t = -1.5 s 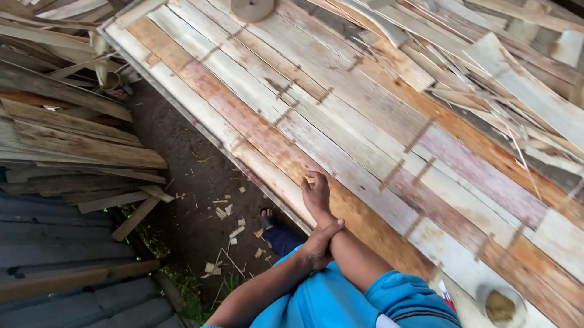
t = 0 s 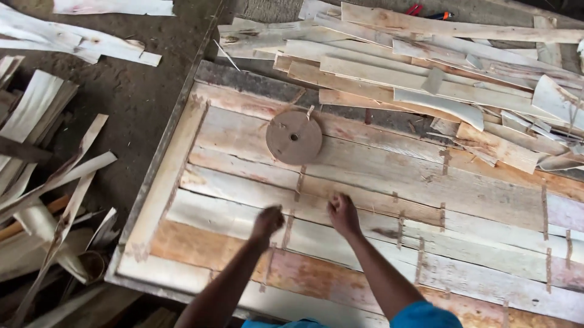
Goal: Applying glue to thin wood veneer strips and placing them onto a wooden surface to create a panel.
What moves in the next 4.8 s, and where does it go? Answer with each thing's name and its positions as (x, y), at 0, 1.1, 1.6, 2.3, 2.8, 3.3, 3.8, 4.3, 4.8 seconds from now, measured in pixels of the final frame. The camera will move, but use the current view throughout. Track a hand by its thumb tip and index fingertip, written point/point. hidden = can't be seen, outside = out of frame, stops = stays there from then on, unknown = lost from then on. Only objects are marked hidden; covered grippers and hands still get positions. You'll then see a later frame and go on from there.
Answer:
brown paper tape roll: (294, 138) (272, 130) (270, 135) (291, 132) (326, 148) (343, 153) (328, 150) (272, 130) (300, 142)
strip of perforated brown paper tape: hidden hidden hidden (331, 143) (381, 167) (414, 170) (413, 172) (363, 169) (387, 167)
left hand: (279, 207)/(280, 210) (263, 120)/(254, 106) (311, 148)/(306, 132) (286, 154)/(280, 148) (344, 186)/(349, 166) (371, 170)/(370, 141) (353, 164)/(356, 138) (269, 157)/(261, 128) (331, 151)/(331, 129)
right hand: (329, 203)/(334, 197) (278, 140)/(285, 137) (290, 112)/(289, 113) (345, 164)/(343, 166) (416, 209)/(413, 207) (488, 207)/(490, 204) (359, 146)/(360, 142) (303, 145)/(303, 146) (407, 157)/(403, 156)

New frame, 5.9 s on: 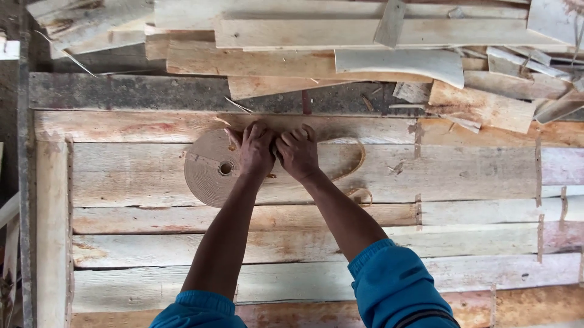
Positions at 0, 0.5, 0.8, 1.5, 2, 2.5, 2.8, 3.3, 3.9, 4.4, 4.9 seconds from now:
strip of perforated brown paper tape: (359, 162) (358, 158) (346, 166) (346, 240) (345, 313) outside outside outside outside outside outside
left hand: (274, 142)/(273, 139) (274, 144)/(273, 141) (271, 136)/(273, 129) (338, 279)/(347, 270) (360, 325)/(360, 317) outside outside outside outside outside outside
right hand: (277, 144)/(281, 147) (277, 149)/(280, 148) (270, 175)/(270, 176) (340, 273)/(346, 266) outside outside outside outside outside outside outside

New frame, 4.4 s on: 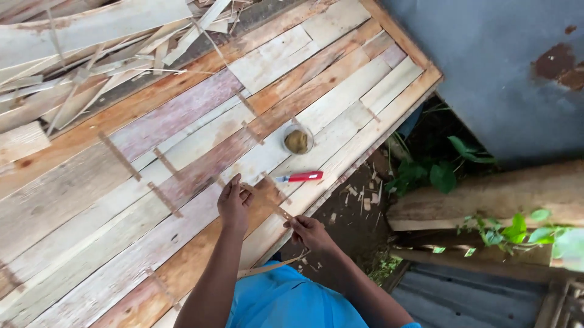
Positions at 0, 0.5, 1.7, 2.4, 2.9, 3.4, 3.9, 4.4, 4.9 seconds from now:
strip of perforated brown paper tape: (276, 209) (322, 151) (298, 68) (222, 35) outside (274, 57) (273, 61) (276, 71) (302, 102)
thin wood sliver: (213, 44) (213, 44) (213, 44) (190, 62) (187, 28) (192, 25) stops
left hand: (236, 182)/(239, 176) (286, 168)/(284, 167) (256, 91)/(250, 95) (180, 37)/(181, 45) (180, 7)/(175, 11) (229, 65)/(219, 51) (222, 57)/(212, 47) (235, 81)/(229, 72) (302, 125)/(294, 125)
right hand: (292, 219)/(287, 228) (328, 162)/(319, 167) (299, 60)/(288, 66) (217, 22)/(210, 28) outside/(200, 9) (275, 55)/(269, 63) (275, 62)/(269, 68) (281, 73)/(274, 80) (311, 104)/(304, 114)

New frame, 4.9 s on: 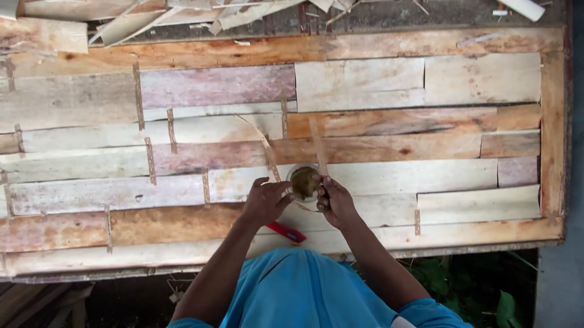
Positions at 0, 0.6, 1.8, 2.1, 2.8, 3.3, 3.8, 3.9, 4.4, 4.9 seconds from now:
strip of perforated brown paper tape: (322, 164) (309, 181) (313, 201) (309, 206) (318, 185) (286, 144) (294, 94) stops
left hand: (295, 194)/(291, 184) (289, 202)/(294, 187) (302, 196)/(315, 176) (307, 199)/(314, 174) (298, 177)/(307, 172) (272, 95)/(276, 91) (294, 54)/(295, 49) (294, 55)/(294, 50) (292, 59)/(290, 56) (291, 58)/(289, 56)
right hand: (328, 176)/(315, 178) (310, 185)/(304, 190) (306, 179)/(307, 188) (313, 190)/(308, 198) (324, 200)/(308, 208) (294, 164)/(283, 171) (292, 114)/(284, 125) stops

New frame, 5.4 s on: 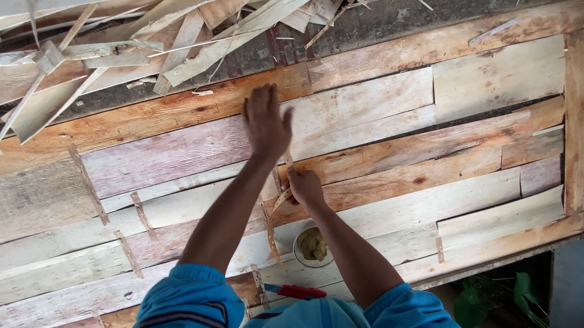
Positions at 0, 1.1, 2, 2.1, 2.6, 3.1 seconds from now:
strip of perforated brown paper tape: (288, 158) (285, 180) (291, 170) (291, 170) (291, 164) (289, 153)
left hand: (290, 108)/(275, 85) (312, 141)/(296, 104) (298, 246)/(295, 234) (297, 246)/(292, 234) (301, 196)/(288, 173) (283, 167)/(284, 161)
right hand: (289, 170)/(282, 189) (292, 176)/(286, 194) (323, 264)/(323, 260) (322, 262)/(323, 260) (315, 229)/(311, 225) (298, 169)/(298, 167)

